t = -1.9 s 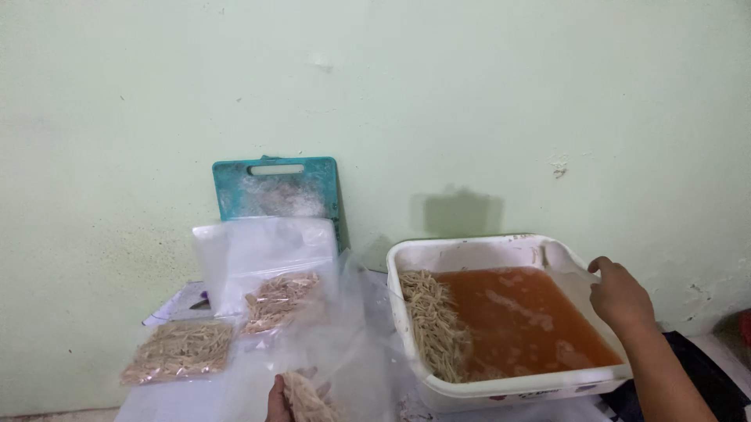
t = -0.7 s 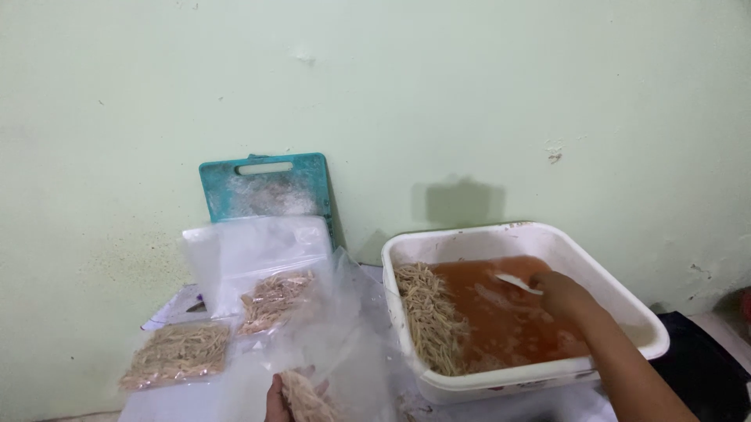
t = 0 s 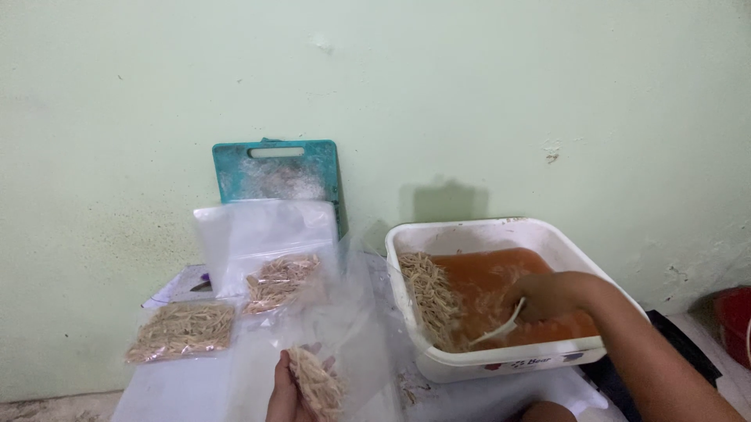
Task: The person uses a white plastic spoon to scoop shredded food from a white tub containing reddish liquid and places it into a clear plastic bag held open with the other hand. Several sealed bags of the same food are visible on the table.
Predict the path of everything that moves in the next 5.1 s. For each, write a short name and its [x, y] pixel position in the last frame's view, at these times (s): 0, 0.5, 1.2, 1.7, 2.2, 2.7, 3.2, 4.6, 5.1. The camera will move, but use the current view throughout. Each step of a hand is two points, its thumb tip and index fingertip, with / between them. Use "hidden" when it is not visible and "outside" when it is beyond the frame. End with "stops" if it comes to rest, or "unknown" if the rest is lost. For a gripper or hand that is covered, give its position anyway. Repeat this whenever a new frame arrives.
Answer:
white plastic spoon: [500, 328] [553, 261] [596, 305] [566, 305] [526, 291] [516, 299] [482, 277] [553, 273] [613, 325]
right hand: [533, 320]/[509, 322] [582, 251]/[576, 251] [594, 280]/[599, 293] [585, 279]/[577, 286] [539, 291]/[540, 286] [525, 305]/[534, 302] [507, 284]/[499, 278] [583, 269]/[591, 266] [613, 316]/[627, 313]

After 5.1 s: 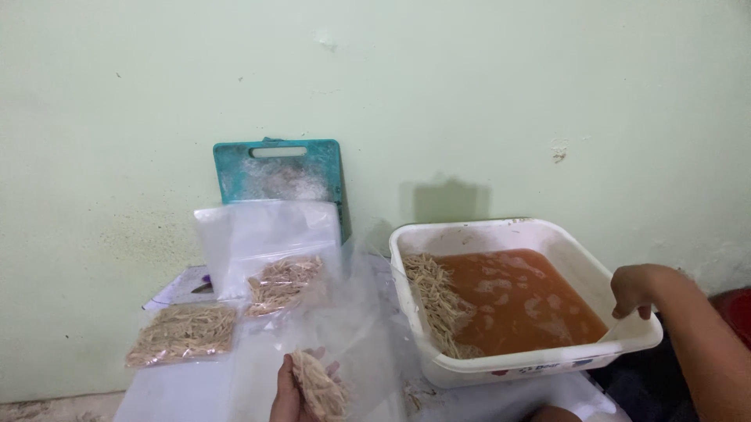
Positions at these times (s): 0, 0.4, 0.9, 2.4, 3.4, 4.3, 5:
white plastic spoon: [618, 327] [568, 323] [534, 285] [549, 241] [498, 258] [455, 261] [309, 314]
left hand: [285, 358]/[319, 352] [282, 358]/[312, 351] [279, 358]/[310, 353] [277, 368]/[294, 359] [284, 363]/[317, 354] [278, 356]/[317, 347] [272, 359]/[306, 347]
right hand: [618, 318]/[633, 314] [588, 309]/[596, 306] [552, 284]/[551, 284] [570, 255]/[571, 256] [526, 290]/[533, 278] [500, 300]/[509, 282] [348, 299]/[341, 292]

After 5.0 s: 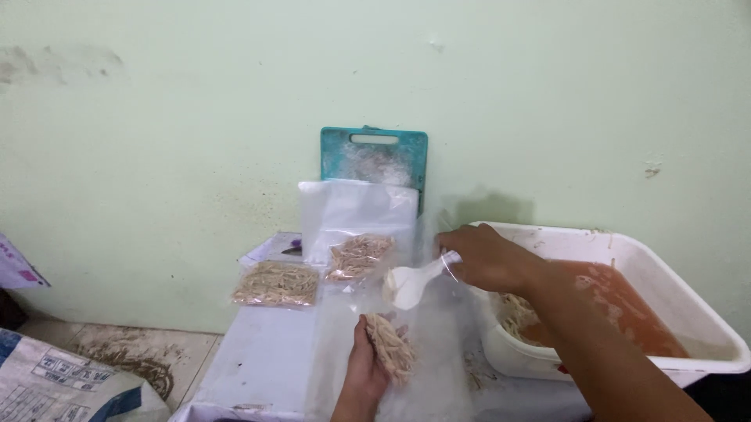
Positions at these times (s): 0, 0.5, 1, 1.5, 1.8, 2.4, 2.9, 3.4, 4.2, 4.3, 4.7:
white plastic spoon: [419, 278] [420, 266] [426, 294] [472, 262] [640, 251] [688, 337] [642, 334] [619, 293] [606, 269] [611, 274] [586, 283]
left hand: [361, 319]/[389, 315] [361, 319]/[391, 314] [364, 319]/[389, 312] [364, 320]/[395, 314] [363, 318]/[394, 313] [369, 322]/[398, 319] [355, 326]/[378, 323] [352, 328]/[375, 328] [346, 327]/[372, 327] stops
right hand: [458, 269]/[449, 263] [457, 263]/[446, 252] [463, 291]/[452, 274] [516, 255]/[511, 248] [677, 245]/[665, 244] [699, 317]/[698, 315] [670, 323]/[669, 329] [636, 291]/[629, 285] [636, 285]/[636, 286] [631, 288]/[627, 282] [595, 289]/[594, 287]

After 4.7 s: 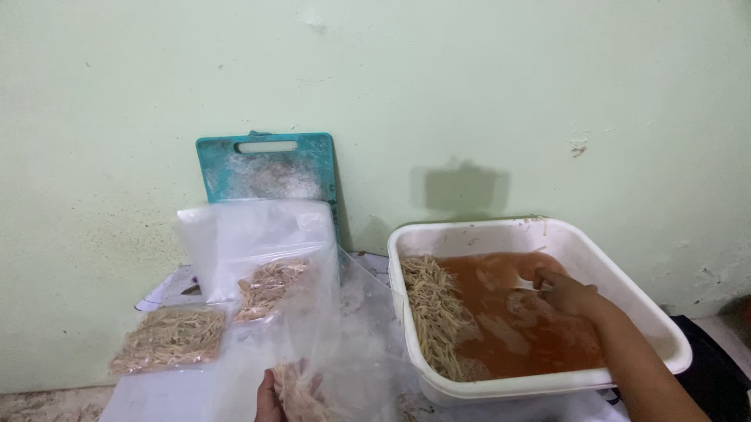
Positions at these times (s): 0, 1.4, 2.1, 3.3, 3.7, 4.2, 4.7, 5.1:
white plastic spoon: [523, 282] [532, 320] [501, 319] [570, 324] [505, 329] [503, 331] [510, 350] [508, 340]
right hand: [531, 290]/[532, 285] [588, 336]/[562, 335] [548, 332]/[539, 334] [594, 330]/[589, 322] [531, 332]/[526, 324] [534, 327]/[537, 336] [536, 340]/[538, 348] [538, 331]/[533, 337]

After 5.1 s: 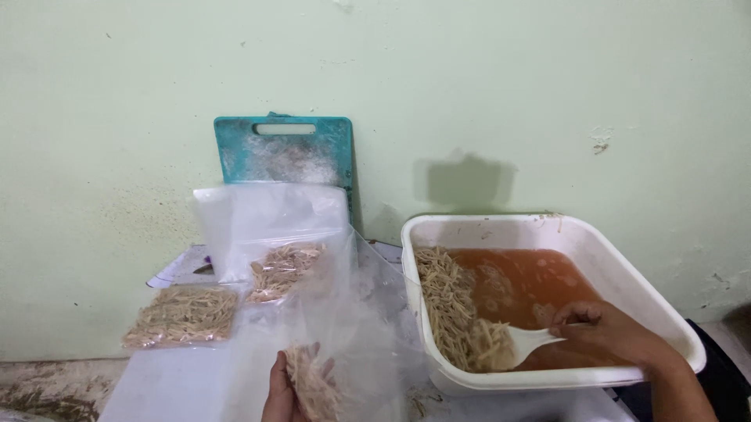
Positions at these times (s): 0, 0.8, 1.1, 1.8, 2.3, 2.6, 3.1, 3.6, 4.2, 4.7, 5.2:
white plastic spoon: [527, 340] [510, 291] [505, 298] [511, 298] [517, 295] [509, 300] [512, 258] [370, 340] [297, 338] [307, 359] [298, 347]
clear plastic bag of shredded food: [339, 333] [340, 334] [339, 336] [339, 338] [341, 339] [338, 344] [335, 351] [328, 353] stops
right hand: [559, 333]/[553, 339] [541, 318]/[553, 298] [546, 324]/[550, 313] [548, 328]/[552, 313] [550, 324]/[558, 321] [545, 330]/[552, 319] [565, 317]/[575, 283] [422, 352]/[423, 325] [338, 331]/[334, 315] [344, 345]/[337, 327] [332, 327]/[342, 306]

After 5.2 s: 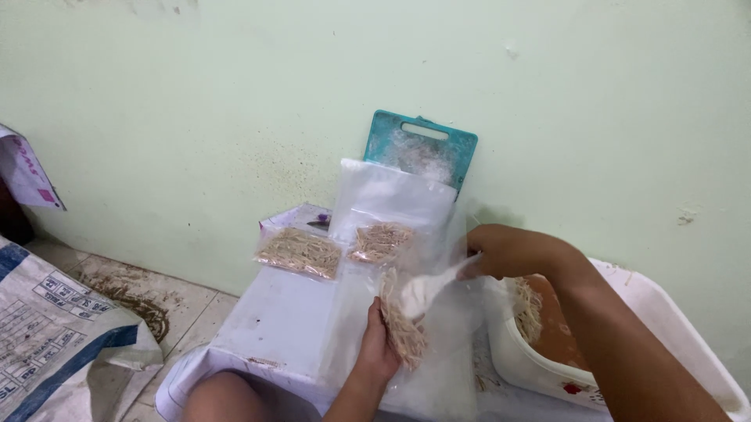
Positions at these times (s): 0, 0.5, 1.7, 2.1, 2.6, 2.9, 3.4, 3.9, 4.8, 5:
white plastic spoon: [432, 287] [430, 288] [628, 316] [678, 304] [653, 300] [630, 295] [564, 288] [571, 292] [650, 324] [695, 358]
clear plastic bag of shredded food: [422, 307] [423, 307] [421, 304] [411, 304] [405, 313] [408, 314] [409, 314] [412, 314] [419, 308] [421, 308]
left hand: [375, 301]/[403, 295] [378, 302]/[400, 294] [381, 301]/[406, 298] [369, 306]/[396, 305] [362, 315]/[388, 316] [367, 314]/[392, 317] [367, 315]/[392, 318] [367, 314]/[394, 315] [375, 306]/[402, 307] [376, 306]/[403, 309]
right hand: [467, 278]/[471, 267] [468, 279]/[471, 275] [656, 341]/[663, 332] [709, 340]/[705, 321] [657, 332]/[662, 322] [624, 306]/[616, 313] [585, 312]/[587, 298] [603, 325]/[603, 323] [689, 334]/[685, 340] [742, 365]/[725, 366]

